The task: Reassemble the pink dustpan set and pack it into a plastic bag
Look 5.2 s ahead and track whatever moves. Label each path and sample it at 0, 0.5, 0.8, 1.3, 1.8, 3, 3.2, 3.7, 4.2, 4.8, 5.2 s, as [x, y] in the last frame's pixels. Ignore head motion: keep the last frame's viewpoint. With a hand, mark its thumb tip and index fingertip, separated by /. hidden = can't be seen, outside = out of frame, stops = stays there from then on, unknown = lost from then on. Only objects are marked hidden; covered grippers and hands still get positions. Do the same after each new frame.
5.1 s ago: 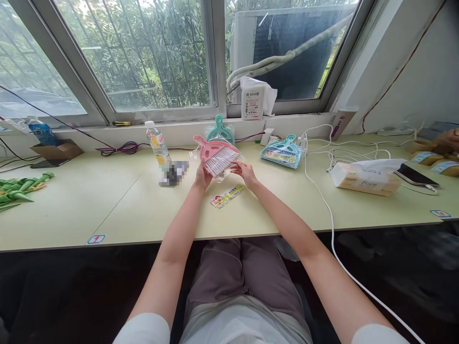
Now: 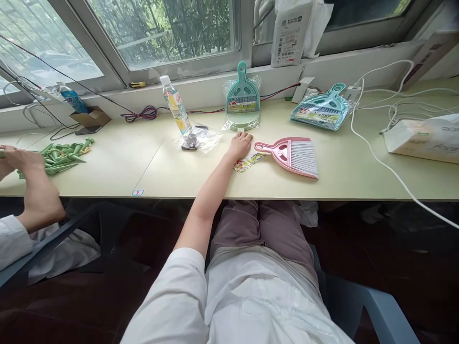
pink dustpan: [293, 158] [293, 158] [293, 158] [280, 149] hidden [267, 133] [267, 133] [267, 144] [265, 145] [275, 130] [279, 127]
pink brush with white bristles: [293, 155] [293, 155] [293, 155] [278, 148] hidden [266, 139] [266, 139] [261, 147] [259, 147] [265, 139] [269, 137]
left hand: [250, 140]/[252, 137] [249, 140]/[252, 138] [248, 140]/[252, 137] [233, 135]/[236, 134] [238, 130]/[242, 131] [258, 123]/[263, 121] [257, 123]/[262, 124] [257, 128]/[254, 138] [255, 129]/[250, 137] [256, 121]/[257, 129] [263, 122]/[263, 123]

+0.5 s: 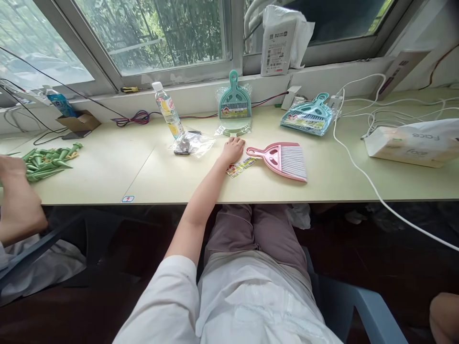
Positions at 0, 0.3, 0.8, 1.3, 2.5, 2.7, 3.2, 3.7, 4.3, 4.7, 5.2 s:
pink dustpan: [283, 161] [283, 161] [271, 156] hidden [259, 141] [259, 141] [259, 151] [257, 152] [266, 138] [269, 135] [234, 124]
pink brush with white bristles: [283, 159] [283, 159] [270, 155] hidden [258, 146] [258, 146] [253, 154] [252, 154] [257, 146] [261, 144] [303, 111]
left hand: [242, 147]/[245, 145] [241, 147]/[245, 144] [226, 142]/[230, 141] [231, 138]/[235, 139] [250, 131]/[255, 129] [249, 132]/[254, 132] [249, 136]/[246, 145] [247, 137]/[243, 145] [248, 130]/[249, 137] [255, 131]/[254, 131] [216, 123]/[220, 127]

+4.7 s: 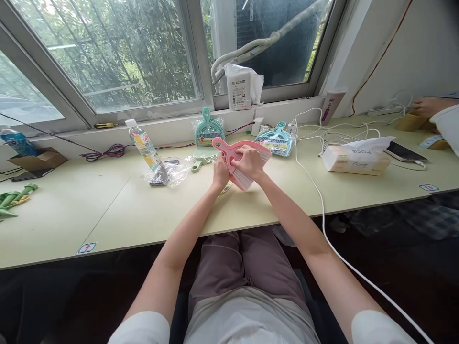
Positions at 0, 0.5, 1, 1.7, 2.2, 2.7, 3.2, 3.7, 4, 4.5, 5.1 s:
pink dustpan: [243, 160] [210, 152] [227, 175] [230, 176] [234, 179] [237, 181] [246, 173] [257, 171] stops
pink brush with white bristles: [237, 168] [264, 140] [260, 176] [264, 172] [269, 168] [272, 168] [267, 168] [255, 170] stops
left hand: [229, 157]/[229, 157] [192, 153]/[197, 155] [213, 164]/[214, 170] [215, 166]/[216, 171] [218, 166]/[217, 175] [222, 167]/[216, 176] [230, 169]/[228, 178] [235, 168]/[235, 162] [233, 172]/[236, 169] [235, 173]/[242, 171] [235, 173]/[240, 174]
right hand: [232, 159]/[233, 155] [250, 130]/[247, 134] [254, 168]/[256, 169] [257, 165]/[259, 164] [264, 167]/[263, 164] [267, 162]/[267, 161] [261, 163]/[261, 161] [251, 168]/[250, 166] [251, 170]/[247, 167] stops

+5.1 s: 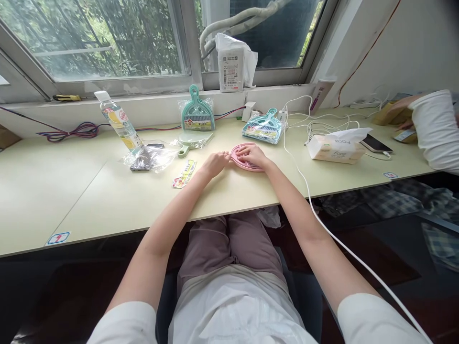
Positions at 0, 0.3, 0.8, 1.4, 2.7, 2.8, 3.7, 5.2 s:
pink dustpan: [245, 158] [246, 156] [246, 156] [245, 156] [245, 156] [245, 156] [244, 155] [233, 154]
pink brush with white bristles: [243, 157] [244, 155] [244, 155] [243, 155] [244, 155] [243, 155] [243, 154] [233, 157]
left hand: [224, 160]/[229, 161] [224, 160]/[228, 162] [222, 160]/[229, 160] [223, 160]/[227, 160] [225, 160]/[232, 158] [225, 160]/[232, 157] [228, 160]/[234, 159] [201, 155]/[200, 148]
right hand: [238, 159]/[235, 157] [238, 159]/[234, 157] [238, 159]/[235, 157] [239, 159]/[235, 156] [238, 156]/[236, 155] [238, 157]/[236, 155] [236, 156]/[235, 156] [236, 144]/[234, 143]

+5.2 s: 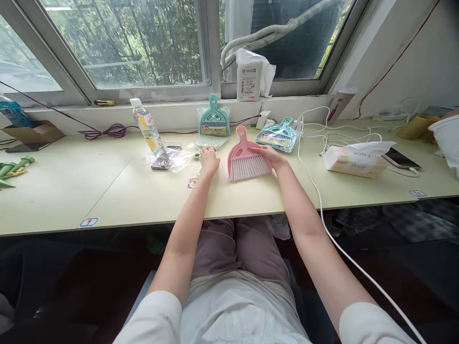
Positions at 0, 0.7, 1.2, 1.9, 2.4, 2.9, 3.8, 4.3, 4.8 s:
pink dustpan: [247, 159] [248, 157] [247, 158] [242, 159] [211, 165] [222, 168] [219, 166] [242, 166] [246, 162]
pink brush with white bristles: [247, 161] [248, 159] [247, 161] [242, 160] [209, 166] [221, 170] [219, 168] [242, 168] [246, 165]
colorful paper label: [194, 180] [197, 178] [199, 177] [229, 161] [231, 168] [228, 158] [217, 167] [239, 165] [244, 161]
right hand: [250, 149]/[248, 149] [250, 149]/[250, 150] [248, 151]/[249, 152] [243, 148]/[244, 143] [236, 159]/[237, 162] [237, 164]/[243, 165] [227, 166]/[228, 162] [243, 158]/[243, 152] [246, 149]/[247, 140]

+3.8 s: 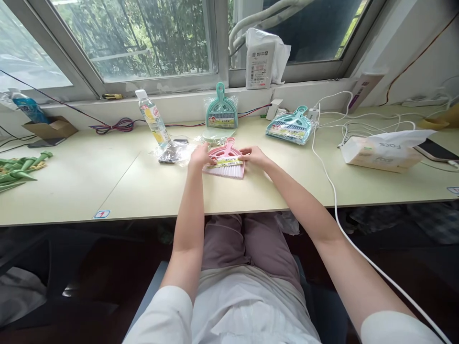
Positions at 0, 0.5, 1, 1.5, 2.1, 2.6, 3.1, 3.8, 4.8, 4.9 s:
pink dustpan: [227, 160] [251, 160] [256, 156] [239, 135] stops
pink brush with white bristles: [227, 162] [251, 162] [256, 158] [240, 137] stops
colorful paper label: [225, 161] [248, 158] [254, 153] [244, 146] [247, 145] stops
left hand: [217, 165]/[211, 144] [242, 165]/[237, 153] [249, 162]/[252, 147] [239, 149]/[231, 132] [238, 146]/[230, 131] [239, 146]/[229, 132] [236, 148]/[228, 135] [238, 145]/[230, 132] [240, 148]/[230, 134] [240, 148]/[230, 133]
right hand: [236, 160]/[236, 156] [253, 151]/[253, 145] [256, 142]/[257, 132] [252, 139]/[258, 132] [258, 134]/[261, 134] [246, 137]/[248, 139] [247, 140]/[250, 140] stops

